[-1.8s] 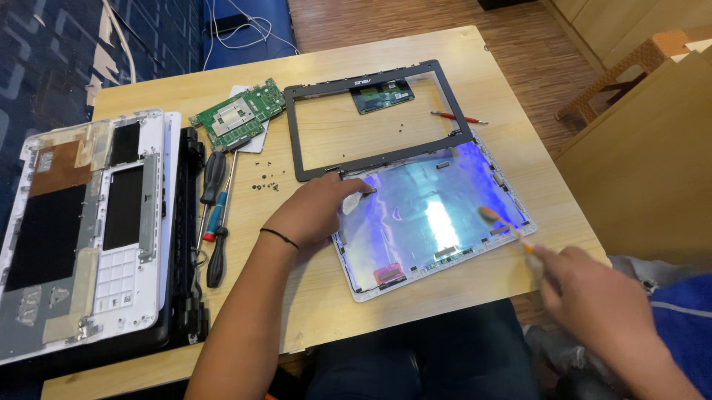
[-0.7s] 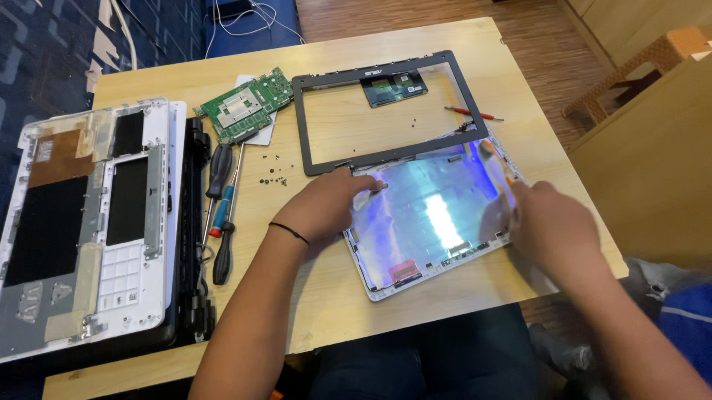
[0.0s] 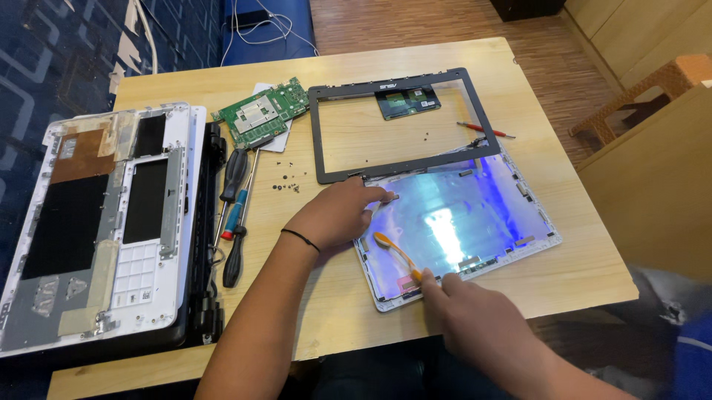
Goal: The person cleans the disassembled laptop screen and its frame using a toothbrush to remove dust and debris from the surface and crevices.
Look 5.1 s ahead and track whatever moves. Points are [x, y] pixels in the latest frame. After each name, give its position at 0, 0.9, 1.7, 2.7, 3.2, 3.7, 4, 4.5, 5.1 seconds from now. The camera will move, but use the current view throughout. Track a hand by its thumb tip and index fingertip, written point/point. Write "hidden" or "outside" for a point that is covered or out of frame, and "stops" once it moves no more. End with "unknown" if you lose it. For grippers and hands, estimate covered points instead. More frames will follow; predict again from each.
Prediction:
orange and white toothbrush: [413, 270] [524, 194] [491, 196] [471, 205] [437, 233] [487, 202] [448, 232] [448, 233] [492, 204]
left hand: [367, 211]/[395, 199] [367, 211]/[395, 199] [367, 216]/[385, 199] [365, 220]/[389, 201] [365, 220]/[389, 202] [368, 219]/[392, 208] [356, 214]/[394, 207] [347, 217]/[405, 199] [348, 220]/[400, 199]
right hand: [456, 316]/[427, 274] [544, 226]/[540, 228] [495, 235]/[498, 216] [483, 240]/[482, 212] [454, 267]/[445, 243] [498, 246]/[493, 213] [464, 264]/[455, 241] [465, 270]/[456, 239] [503, 233]/[498, 214]

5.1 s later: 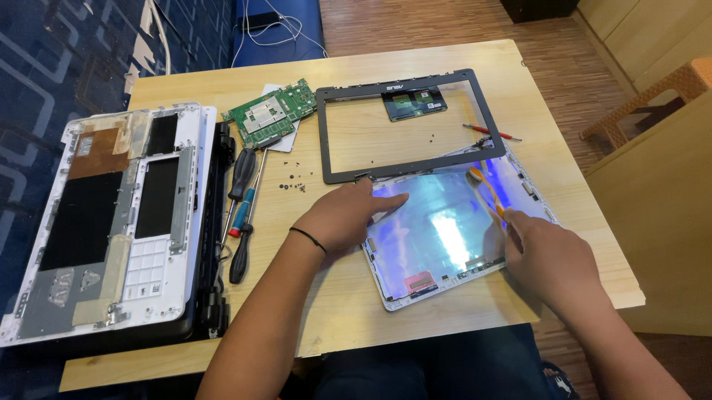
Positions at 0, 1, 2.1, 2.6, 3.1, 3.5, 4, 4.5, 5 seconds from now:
orange and white toothbrush: [497, 206] [455, 225] [524, 196] [463, 230] [499, 206] [554, 140] [526, 105] [514, 112] [513, 112]
black ASUS screen bezel: [408, 126] [408, 126] [408, 126] [408, 126] [408, 126] [408, 126] [410, 123] [407, 115] [422, 108]
left hand: [354, 219]/[405, 200] [359, 217]/[402, 188] [361, 221]/[397, 202] [360, 219]/[402, 182] [360, 216]/[403, 194] [359, 221]/[394, 194] [362, 186]/[371, 167] [369, 176]/[372, 166] [375, 177]/[376, 172]
right hand: [508, 234]/[504, 216] [472, 259]/[464, 237] [535, 220]/[533, 222] [482, 255]/[470, 240] [515, 233]/[509, 218] [565, 162]/[556, 153] [541, 115]/[538, 107] [530, 125]/[526, 112] [532, 122]/[530, 113]

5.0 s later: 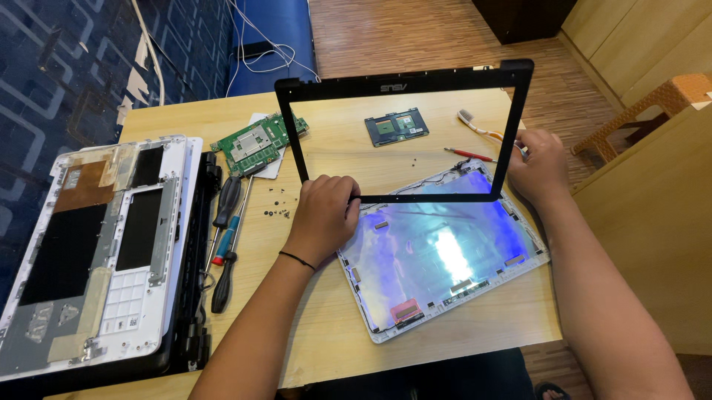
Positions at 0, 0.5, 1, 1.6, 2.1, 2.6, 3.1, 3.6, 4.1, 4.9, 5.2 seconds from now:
orange and white toothbrush: [494, 134] [494, 135] [502, 137] [512, 146] stops
black ASUS screen bezel: [400, 136] [403, 140] [450, 262] [439, 245] [438, 244] [439, 246] [437, 275] [461, 324] [470, 318] [460, 306] [452, 301]
white laptop lid with foil lining: [442, 249] [442, 249] [442, 249] [442, 249] [438, 246] [439, 248] [435, 273] [457, 317] [466, 311] [457, 300] [450, 296]
left hand: [355, 203]/[356, 198] [399, 224]/[400, 213] [430, 336]/[432, 328] [429, 318]/[433, 311] [437, 328]/[434, 319] [417, 330]/[436, 306] [400, 373]/[424, 342] outside [375, 356]/[391, 353] [385, 368]/[396, 369] [404, 354]/[409, 358]
right hand: [511, 145]/[509, 137] [513, 148]/[508, 136] [540, 142]/[530, 128] [499, 193]/[489, 178] [496, 193]/[489, 172] [491, 197]/[491, 182] [472, 354]/[460, 329] [505, 377]/[488, 359] [511, 369]/[479, 344] [488, 369]/[467, 342] [477, 377]/[457, 344]

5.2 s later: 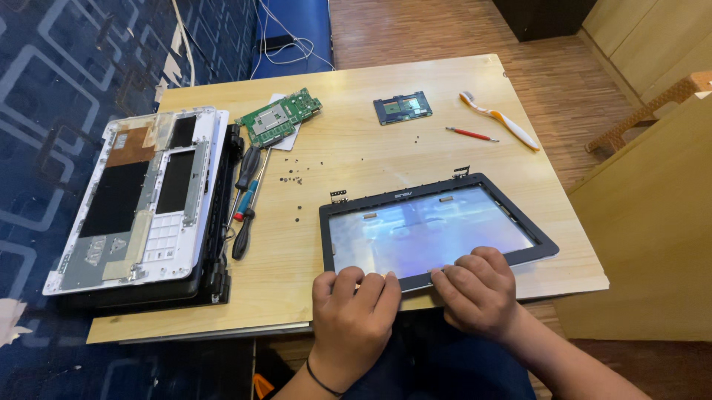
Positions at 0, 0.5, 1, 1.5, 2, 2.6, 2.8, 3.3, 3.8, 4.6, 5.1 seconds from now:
black ASUS screen bezel: [431, 233] [419, 233] [400, 228] [400, 230] [391, 231] [385, 232] [386, 232] [416, 201] [426, 227] [429, 250] [424, 246]
white laptop lid with foil lining: [431, 233] [419, 233] [399, 228] [400, 230] [391, 232] [384, 232] [385, 232] [415, 201] [425, 228] [430, 250] [425, 246]
left hand: [388, 276]/[393, 280] [398, 262]/[391, 284] [372, 256]/[366, 278] [367, 268]/[378, 268] [434, 259]/[429, 289] [422, 263]/[416, 291] [432, 266]/[424, 293] [301, 255]/[315, 252] [324, 271]/[322, 288] [326, 264]/[324, 289] [292, 233]/[319, 233]
right hand: [448, 295]/[436, 275] [419, 289]/[408, 273] [493, 261]/[479, 254] [498, 262]/[492, 259] [504, 274]/[485, 267] [490, 265]/[476, 274] [488, 270]/[479, 271] [530, 259]/[524, 268] [524, 238]/[508, 235] [541, 232]/[533, 258] [552, 228]/[532, 231]

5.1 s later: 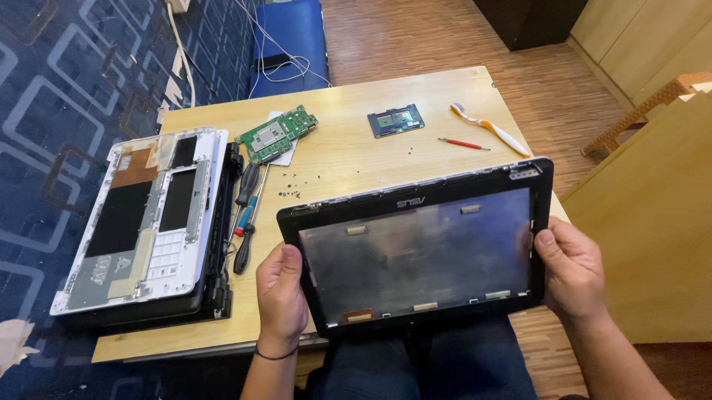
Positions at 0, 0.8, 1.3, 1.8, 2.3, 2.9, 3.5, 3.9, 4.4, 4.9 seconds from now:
black ASUS screen bezel: [418, 254] [429, 240] [418, 240] [418, 244] [417, 242] [391, 245] [410, 239] [434, 229] [430, 228] [429, 232]
white laptop lid with foil lining: [418, 254] [429, 242] [418, 242] [418, 244] [417, 244] [389, 248] [410, 240] [434, 230] [430, 229] [429, 233]
left hand: [290, 246]/[316, 245] [295, 241]/[310, 235] [296, 241]/[310, 228] [308, 267]/[316, 267] [316, 259]/[323, 262] [314, 257]/[329, 259] [375, 252]/[374, 207] [375, 210]/[385, 217] [343, 227]/[363, 221] [318, 236]/[344, 218]
right hand: [542, 233]/[524, 237] [569, 207]/[544, 205] [527, 208]/[537, 188] [494, 233]/[467, 223] [436, 227]/[450, 225] [397, 224]/[399, 228] [458, 232]/[439, 217] [508, 208]/[486, 199] [507, 197]/[516, 181] [552, 200]/[550, 193]

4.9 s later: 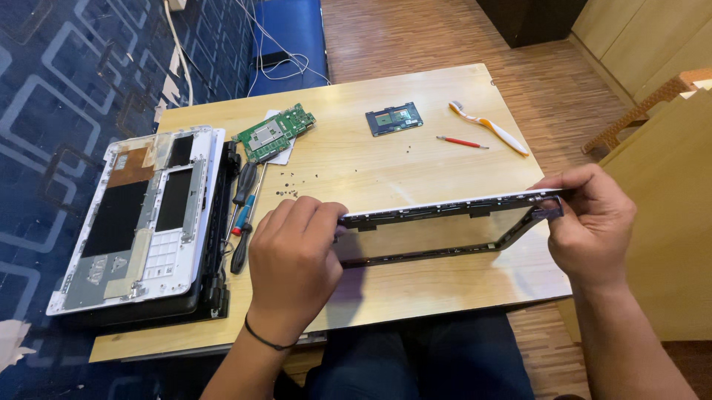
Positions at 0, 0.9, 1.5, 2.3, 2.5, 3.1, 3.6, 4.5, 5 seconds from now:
black ASUS screen bezel: [424, 231] [425, 233] [425, 229] [420, 213] [421, 214] [424, 227] [434, 267] [435, 284] [438, 281]
white laptop lid with foil lining: [424, 232] [425, 234] [425, 230] [420, 214] [421, 216] [424, 227] [434, 267] [435, 284] [438, 281]
left hand: [311, 236]/[338, 218] [315, 238]/[315, 231] [320, 259]/[321, 259] [335, 269]/[326, 266] [336, 273]/[328, 271] [305, 290]/[310, 261] [278, 307]/[306, 287] [322, 291]/[324, 288] [319, 283]/[323, 276]
right hand: [548, 199]/[547, 191] [535, 204]/[539, 196] [522, 220]/[518, 210] [499, 244]/[502, 239] [502, 245]/[504, 243] [539, 253]/[544, 241] [579, 253]/[565, 255] [572, 269]/[566, 271] [573, 281]/[571, 275]

